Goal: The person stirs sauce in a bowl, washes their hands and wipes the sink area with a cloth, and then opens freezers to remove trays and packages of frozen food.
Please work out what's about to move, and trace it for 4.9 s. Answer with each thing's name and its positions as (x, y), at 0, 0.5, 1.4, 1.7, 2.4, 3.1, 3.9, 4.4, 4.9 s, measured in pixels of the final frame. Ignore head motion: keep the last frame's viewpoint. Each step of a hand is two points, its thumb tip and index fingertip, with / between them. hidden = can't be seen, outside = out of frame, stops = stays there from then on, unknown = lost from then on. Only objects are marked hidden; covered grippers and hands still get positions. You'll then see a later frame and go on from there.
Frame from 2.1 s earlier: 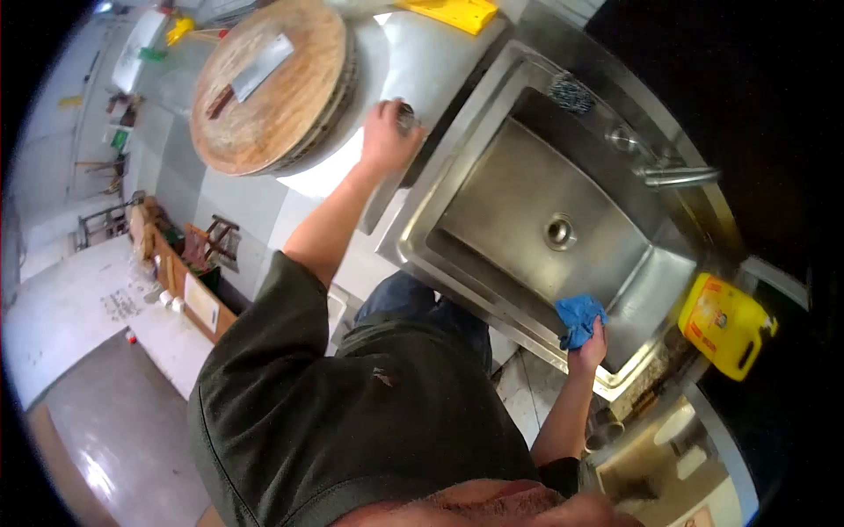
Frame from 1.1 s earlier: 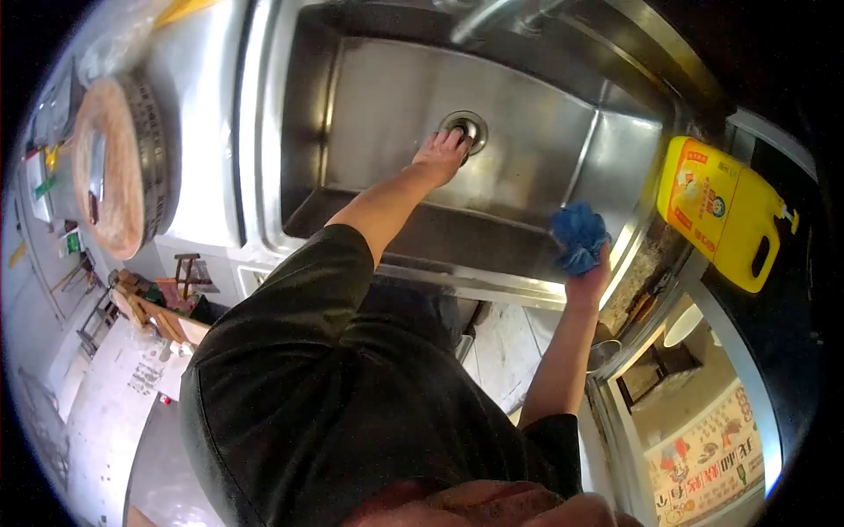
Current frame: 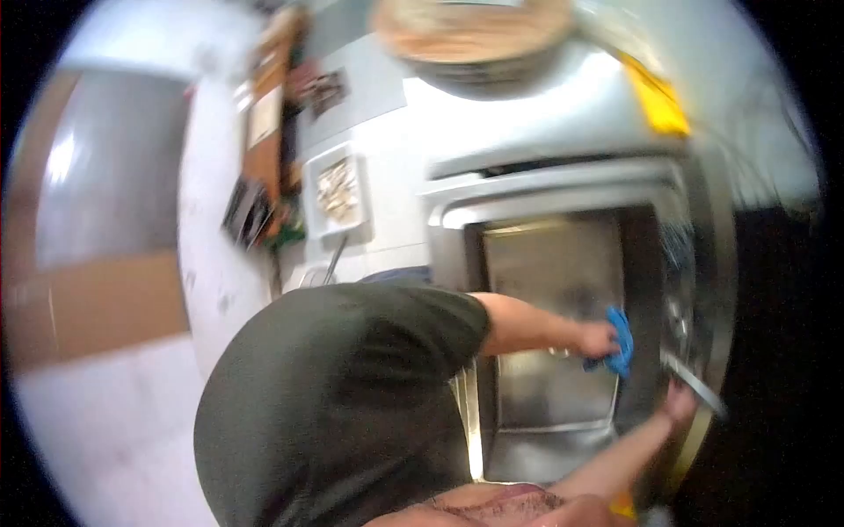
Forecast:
blue cleaning cloth: (617, 343) (623, 348) (632, 328) (607, 360) (606, 326) (597, 344) (616, 333) (594, 341) (600, 351)
left hand: (613, 351)/(608, 344) (640, 354)/(637, 352) (631, 326)/(631, 319) (621, 350)/(605, 342) (611, 360)/(613, 353) (610, 319)/(612, 332) (623, 327)/(621, 330) (625, 333)/(603, 332) (601, 363)/(599, 360)
right hand: (698, 363)/(694, 351) (651, 350)/(640, 335) (639, 341)/(640, 337) (627, 352)/(621, 337) (621, 335)/(615, 319) (628, 356)/(625, 344) (651, 360)/(653, 364) (681, 379)/(691, 386) (610, 334)/(598, 315)

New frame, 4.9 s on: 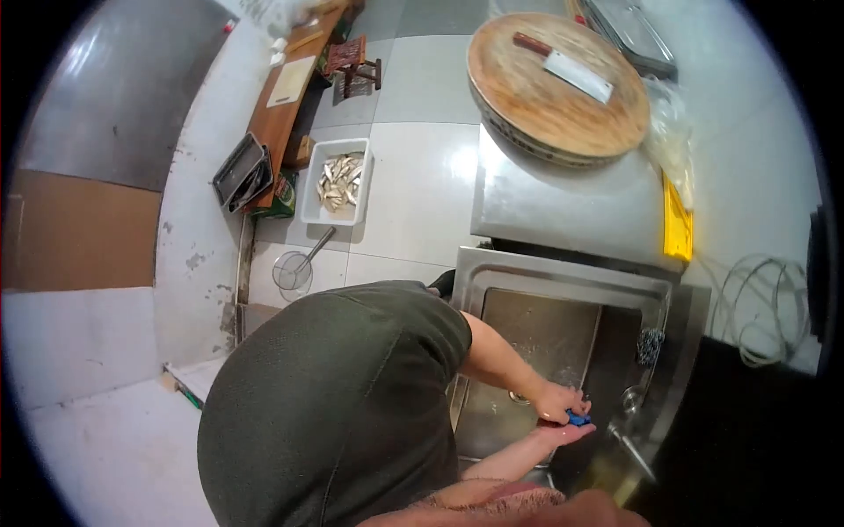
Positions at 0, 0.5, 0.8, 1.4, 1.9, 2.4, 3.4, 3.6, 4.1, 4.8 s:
blue cleaning cloth: (576, 416) (568, 392) hidden hidden hidden (530, 429) hidden hidden (565, 462) (541, 431)
left hand: (577, 427)/(573, 422) (583, 403)/(577, 412) (581, 403)/(575, 415) (581, 423)/(571, 423) (600, 443)/(589, 441) (546, 431)/(543, 430) (591, 460)/(585, 453) (531, 399)/(524, 387) (544, 448)/(541, 433) (546, 444)/(552, 427)
right hand: (587, 407)/(579, 388) (603, 392)/(595, 377) (595, 399)/(593, 383) (601, 440)/(601, 421) (607, 459)/(608, 430) (547, 436)/(543, 419) (599, 500)/(618, 466) (511, 429)/(517, 433) (576, 465)/(575, 461) (520, 424)/(523, 425)

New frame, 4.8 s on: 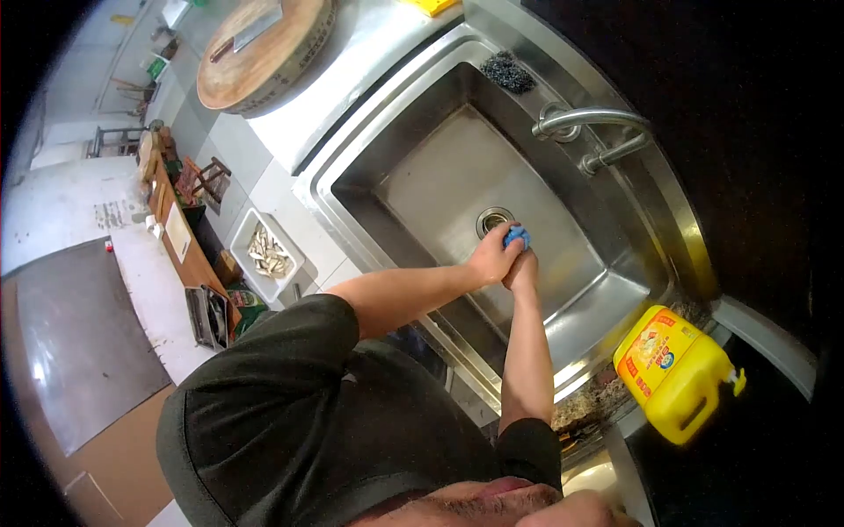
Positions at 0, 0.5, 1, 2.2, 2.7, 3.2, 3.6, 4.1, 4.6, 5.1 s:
blue cleaning cloth: (517, 238) (534, 261) (639, 215) hidden hidden hidden hidden hidden hidden hidden
green soda can: hidden hidden hidden (196, 0) (196, 0) outside (168, 1) (102, 27) hidden hidden
left hand: (520, 241)/(513, 222) (533, 259)/(535, 252) (381, 212)/(383, 210) (173, 232)/(180, 238) (160, 189)/(164, 191) (134, 132)/(136, 134) (145, 94)/(146, 95) (165, 61)/(166, 63) stops
right hand: (499, 254)/(507, 254) (550, 251)/(540, 247) (636, 214)/(663, 213) outside (182, 13)/outside (186, 5)/outside (161, 8)/outside unknown

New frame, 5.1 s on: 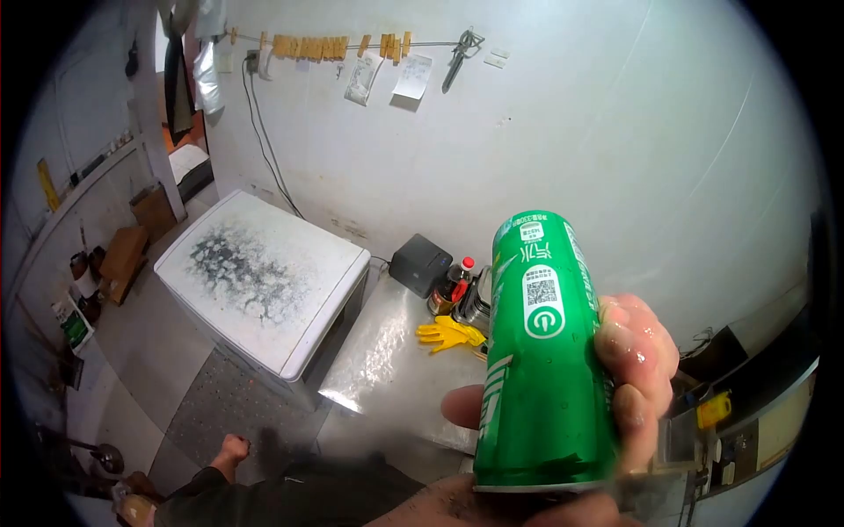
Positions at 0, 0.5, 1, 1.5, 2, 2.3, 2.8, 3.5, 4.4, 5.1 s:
green soda can: (543, 353) (584, 332) (578, 316) (547, 348) (536, 385) stops
left hand: (246, 443)/(247, 447) (248, 439)/(247, 440) (251, 438)/(250, 440) (252, 438)/(252, 445) (245, 484)/(243, 492) (247, 489)/(249, 496) (248, 488)/(248, 497) (194, 470)/(196, 476) (216, 459)/(214, 464) (529, 477)/(521, 475)
right hand: (510, 390)/(629, 402) (522, 371)/(684, 383) (541, 356)/(639, 319) (540, 346)/(566, 335) (530, 374)/(550, 385) (501, 402)/(523, 402) (409, 391)/(425, 363) (359, 427)/(388, 403) (431, 425)/(399, 410) (637, 515)/(632, 512)

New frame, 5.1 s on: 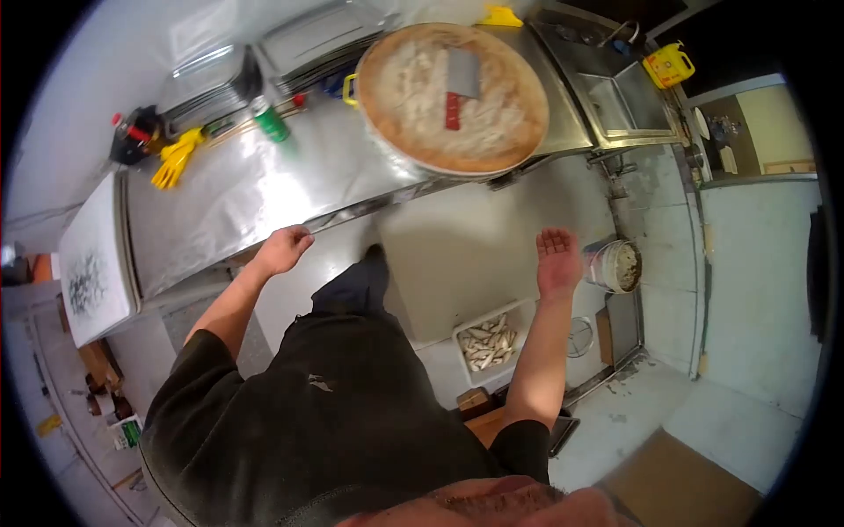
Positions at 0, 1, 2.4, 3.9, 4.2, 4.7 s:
left hand: (310, 240)/(307, 240) (567, 125)/(560, 127) (585, 191)/(580, 201) (603, 215)/(601, 227) (596, 239)/(594, 249) (533, 341)/(535, 343)
right hand: (575, 233)/(560, 229) (623, 42)/(619, 42) (611, 43)/(608, 46) (598, 27)/(598, 26) (611, 33)/(610, 34) (592, 60)/(595, 65)

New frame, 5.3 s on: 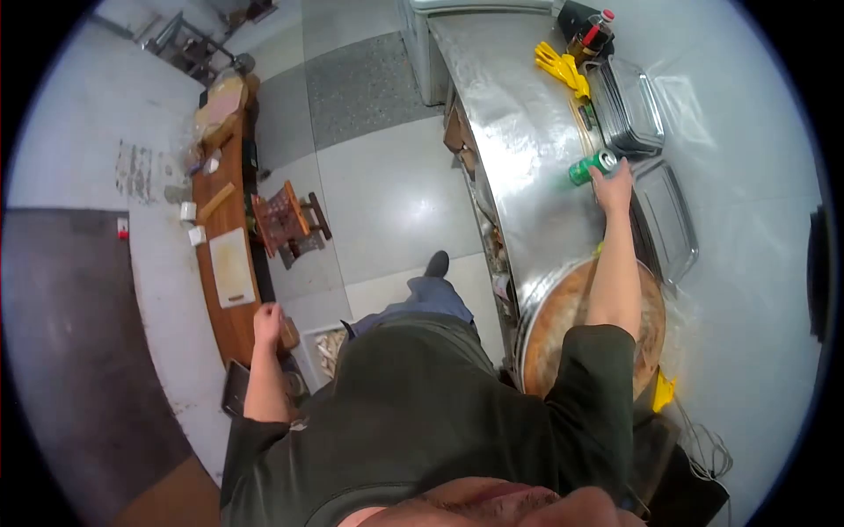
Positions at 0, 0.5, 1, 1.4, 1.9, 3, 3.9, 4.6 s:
green soda can: (592, 167) (631, 194) (672, 399) (652, 383) hidden hidden outside hidden
worn white chest freezer lid: (481, 4) (481, 4) (481, 4) (481, 4) (481, 4) outside outside outside
left hand: (279, 305)/(281, 314) (290, 245)/(289, 244) (380, 136)/(374, 142) (379, 129)/(366, 135) (298, 167)/(302, 154) (263, 55)/(258, 63) outside outside
right hand: (596, 171)/(624, 162) (641, 185)/(666, 205) (687, 393)/(685, 420) (666, 377)/(665, 393) (667, 308)/(675, 335) outside/(434, 5) outside outside

